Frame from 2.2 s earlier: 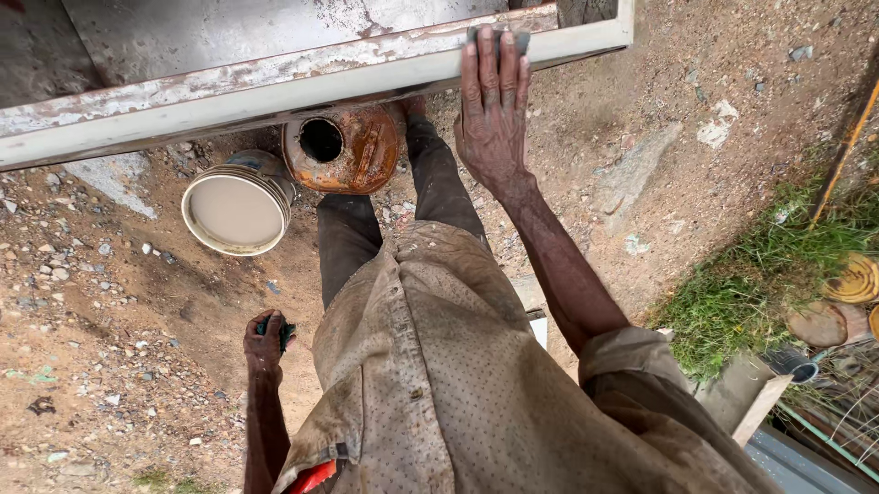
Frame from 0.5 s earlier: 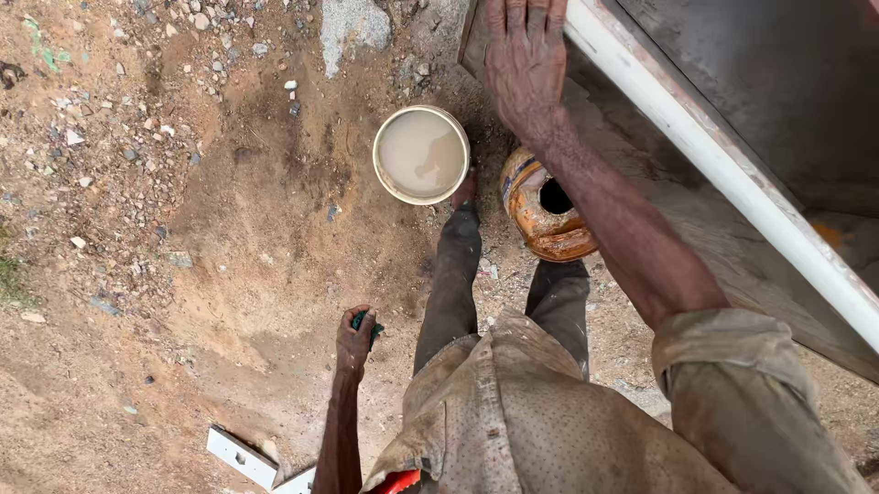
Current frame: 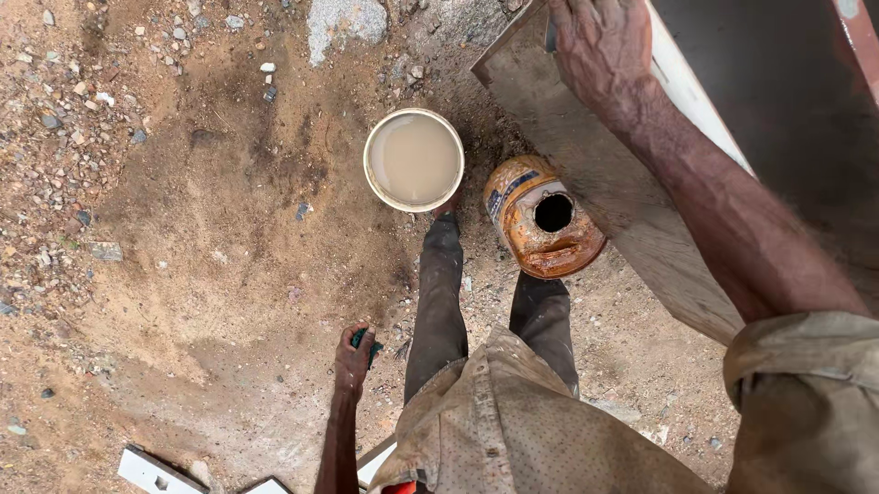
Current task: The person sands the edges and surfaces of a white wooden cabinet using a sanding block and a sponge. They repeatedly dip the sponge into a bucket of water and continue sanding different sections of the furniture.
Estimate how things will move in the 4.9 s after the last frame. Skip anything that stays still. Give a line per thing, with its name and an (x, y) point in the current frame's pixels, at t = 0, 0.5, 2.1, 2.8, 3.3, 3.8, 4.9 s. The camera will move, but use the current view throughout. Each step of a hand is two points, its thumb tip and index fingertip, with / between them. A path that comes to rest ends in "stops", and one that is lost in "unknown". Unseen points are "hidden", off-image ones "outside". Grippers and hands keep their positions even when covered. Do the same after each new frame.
green sponge rag: (365, 344) (375, 321) (426, 318) (349, 267) (316, 226) (408, 170) outside
dark flat sanding block: (552, 33) hidden (772, 340) (622, 126) (719, 228) (428, 191) (446, 202)
left hand: (372, 331)/(368, 326) (384, 308)/(380, 302) (444, 318)/(434, 305) (365, 265)/(362, 255) (332, 225)/(330, 213) (429, 164)/(422, 153) (620, 61)/(652, 13)

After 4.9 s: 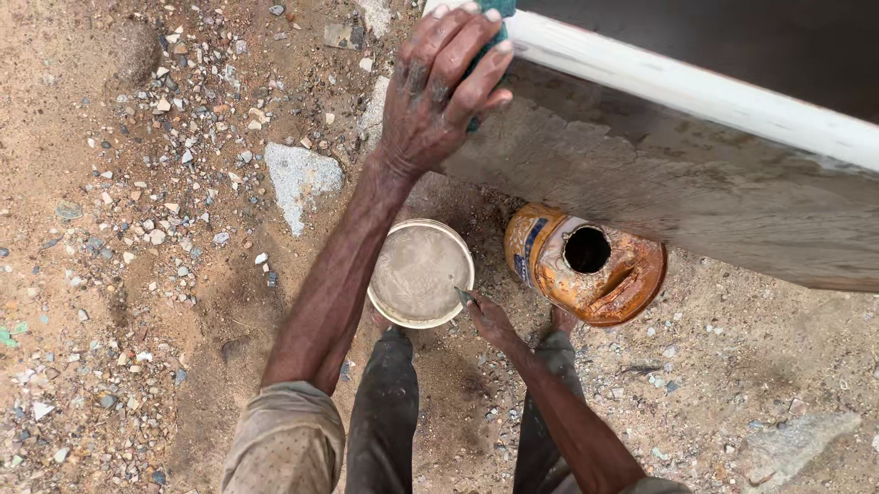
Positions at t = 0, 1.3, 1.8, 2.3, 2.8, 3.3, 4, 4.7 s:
green sponge rag: (490, 34) hidden hidden hidden (776, 357) (459, 362) (369, 377) (228, 311)
dark flat sanding block: (466, 298) (518, 332) (600, 354) (613, 364) (626, 374) (620, 388) (542, 353) (413, 360)
left hand: (534, 93)/(529, 34) (841, 200)/outside outside unknown
right hand: (455, 288)/(456, 277) (517, 325)/(510, 306) (597, 342)/(591, 320) (620, 354)/(609, 341) (634, 361)/(628, 344) (622, 385)/(626, 371) (545, 340)/(556, 310) (429, 337)/(451, 327)

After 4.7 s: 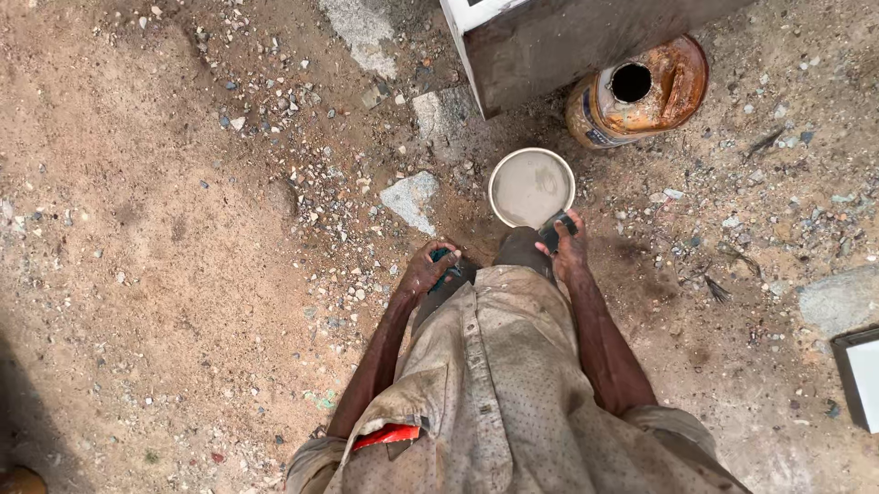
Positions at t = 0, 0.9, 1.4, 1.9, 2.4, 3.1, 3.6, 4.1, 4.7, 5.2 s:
green sponge rag: (442, 259) (429, 140) (421, 87) (469, 129) (425, 131) (493, 76) (491, 60) stops
dark flat sanding block: (556, 231) (497, 160) (472, 127) (450, 210) (448, 184) (457, 92) (484, 115) (481, 122) (478, 93) (483, 95)
left hand: (463, 250)/(458, 247) (447, 151)/(446, 138) (432, 103)/(441, 94) (472, 141)/(489, 82) (432, 146)/(446, 134) (490, 89)/(510, 82) (497, 76)/(507, 74) stops
right hand: (555, 208)/(565, 197) (493, 153)/(519, 149) (462, 130)/(489, 134) (451, 204)/(471, 204) (449, 180)/(467, 184) (467, 73)/(503, 90) (482, 99)/(510, 113) (469, 106)/(499, 114) (447, 80)/(475, 93) (457, 86)/(489, 99)

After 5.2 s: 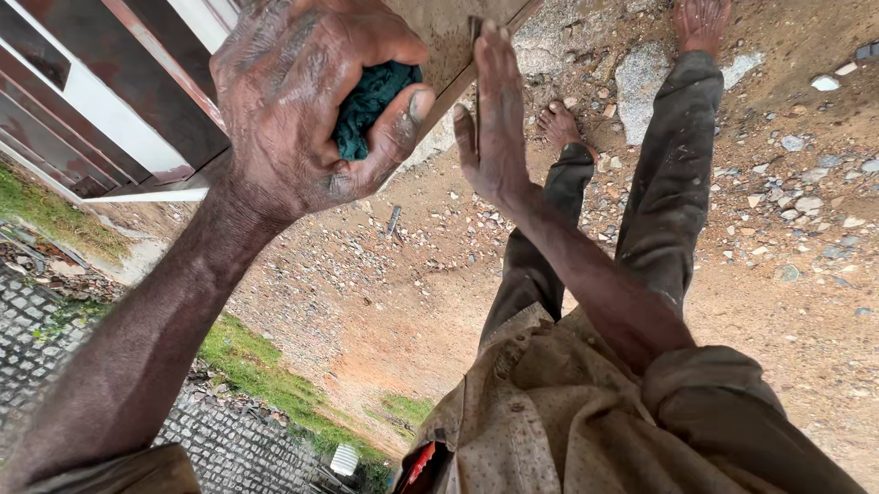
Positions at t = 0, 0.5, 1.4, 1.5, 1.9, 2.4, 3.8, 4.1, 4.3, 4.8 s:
green sponge rag: (371, 106) (355, 130) (351, 132) (347, 136) (354, 127) (399, 24) (473, 254) (379, 156) outside outside
dark flat sanding block: (475, 33) hidden hidden hidden (494, 16) (635, 75) (506, 10) (313, 12) hidden hidden
left hand: (402, 89)/(404, 68) (402, 96)/(387, 80) (397, 105)/(387, 67) (392, 118)/(372, 83) (396, 93)/(387, 76) (434, 123)/(426, 53) (518, 213)/(487, 184) (394, 121)/(342, 79) outside outside
right hand: (457, 92)/(483, 18) (494, 22)/outside outside outside (468, 45)/outside (625, 74)/(649, 18) (515, 67)/outside (325, 105)/outside outside unknown

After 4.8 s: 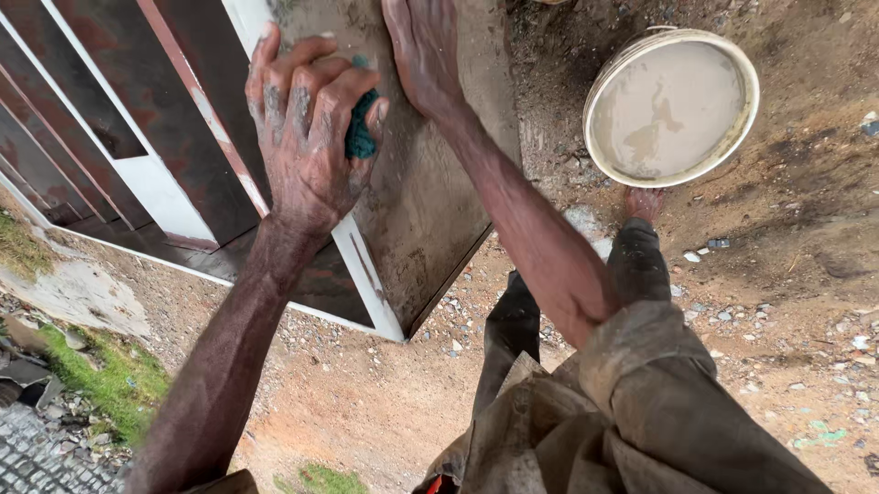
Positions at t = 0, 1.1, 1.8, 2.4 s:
green sponge rag: (361, 121) (348, 148) (339, 152) (359, 132)
left hand: (376, 104)/(371, 82) (365, 156)/(362, 143) (360, 161)/(356, 152) (385, 139)/(373, 120)

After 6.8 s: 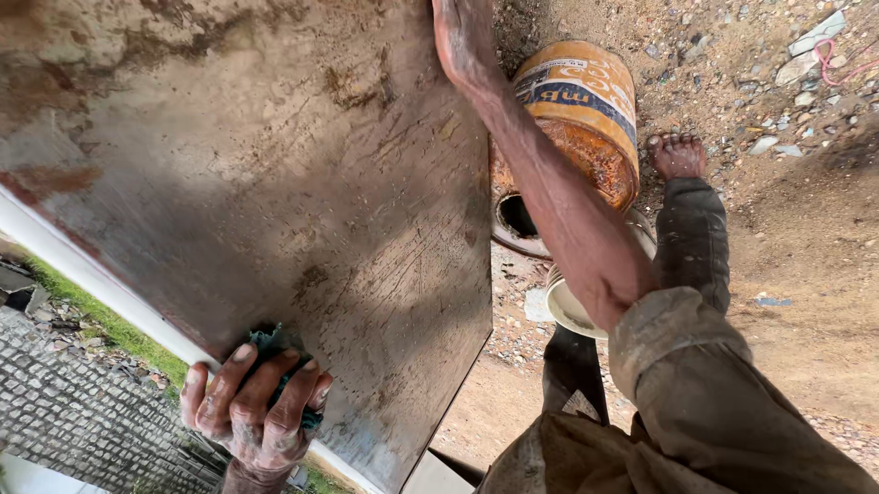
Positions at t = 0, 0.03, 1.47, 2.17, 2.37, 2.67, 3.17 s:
green sponge rag: (282, 364) (283, 360) (273, 343) (299, 340) (301, 344) (308, 333) (303, 337)
left hand: (333, 375)/(313, 371) (334, 377)/(314, 373) (333, 359)/(308, 348) (352, 355)/(328, 349) (353, 353)/(331, 350) (355, 337)/(337, 338) (351, 346)/(332, 344)

